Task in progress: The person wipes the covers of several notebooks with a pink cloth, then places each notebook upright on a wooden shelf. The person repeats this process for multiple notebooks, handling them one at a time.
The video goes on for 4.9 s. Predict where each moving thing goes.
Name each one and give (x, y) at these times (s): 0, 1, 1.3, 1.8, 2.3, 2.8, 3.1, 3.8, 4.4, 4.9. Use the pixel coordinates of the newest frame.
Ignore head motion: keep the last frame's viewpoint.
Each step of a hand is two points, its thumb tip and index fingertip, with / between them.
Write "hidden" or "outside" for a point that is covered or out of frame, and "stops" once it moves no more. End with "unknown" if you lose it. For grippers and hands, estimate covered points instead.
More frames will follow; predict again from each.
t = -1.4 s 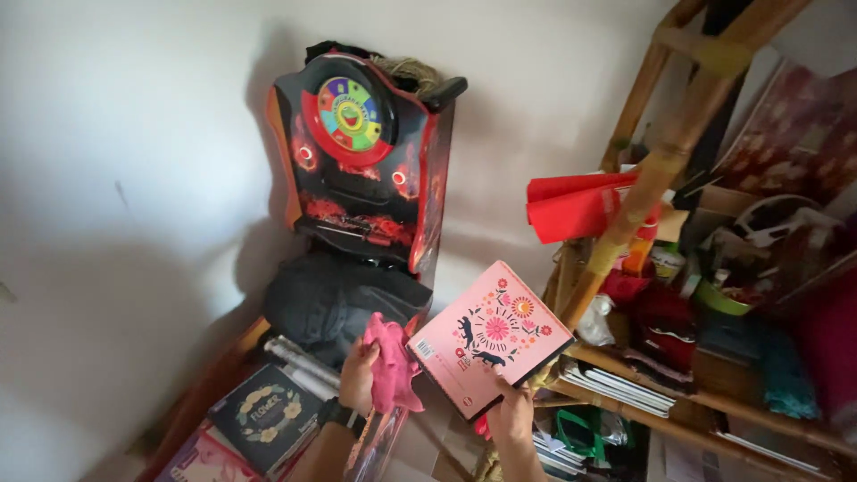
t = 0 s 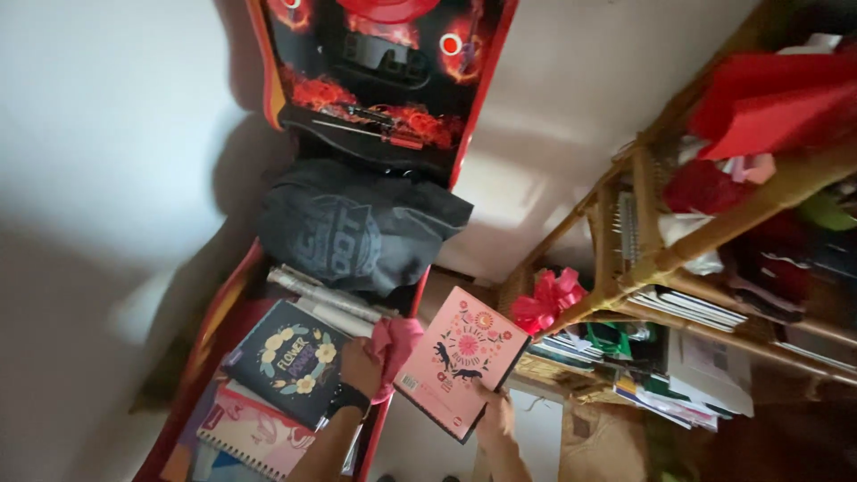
pink notebook with floral and black panther cover: (462, 363) (470, 301) (516, 328) (620, 406) (730, 474) (787, 474) (808, 456) (817, 389) (741, 362) (724, 361)
pink cloth: (395, 349) (431, 433) (431, 433) (431, 433) hidden hidden hidden hidden hidden hidden
left hand: (373, 352)/(371, 346) (450, 313)/(448, 300) (497, 342)/(500, 324) (607, 424)/(613, 391) (719, 475)/(701, 423) (746, 471)/(715, 414) (785, 475)/(767, 418) (788, 411)/(784, 355) (768, 374)/(749, 351) (745, 358)/(720, 346)
right hand: (476, 382)/(477, 365) (493, 339)/(485, 319) (558, 356)/(573, 322) (651, 432)/(650, 420) outside outside outside/(836, 481) (833, 412)/outside (744, 357)/(738, 357) (731, 360)/(725, 362)

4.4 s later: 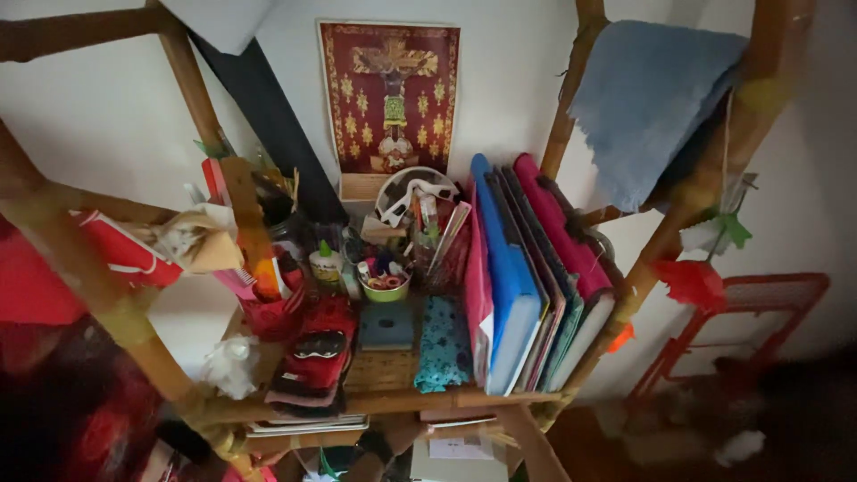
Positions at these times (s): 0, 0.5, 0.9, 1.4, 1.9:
left hand: (434, 429)/(426, 407) (435, 413)/(427, 406) (432, 407)/(422, 402) (426, 413)/(420, 410) (427, 412)/(420, 405)

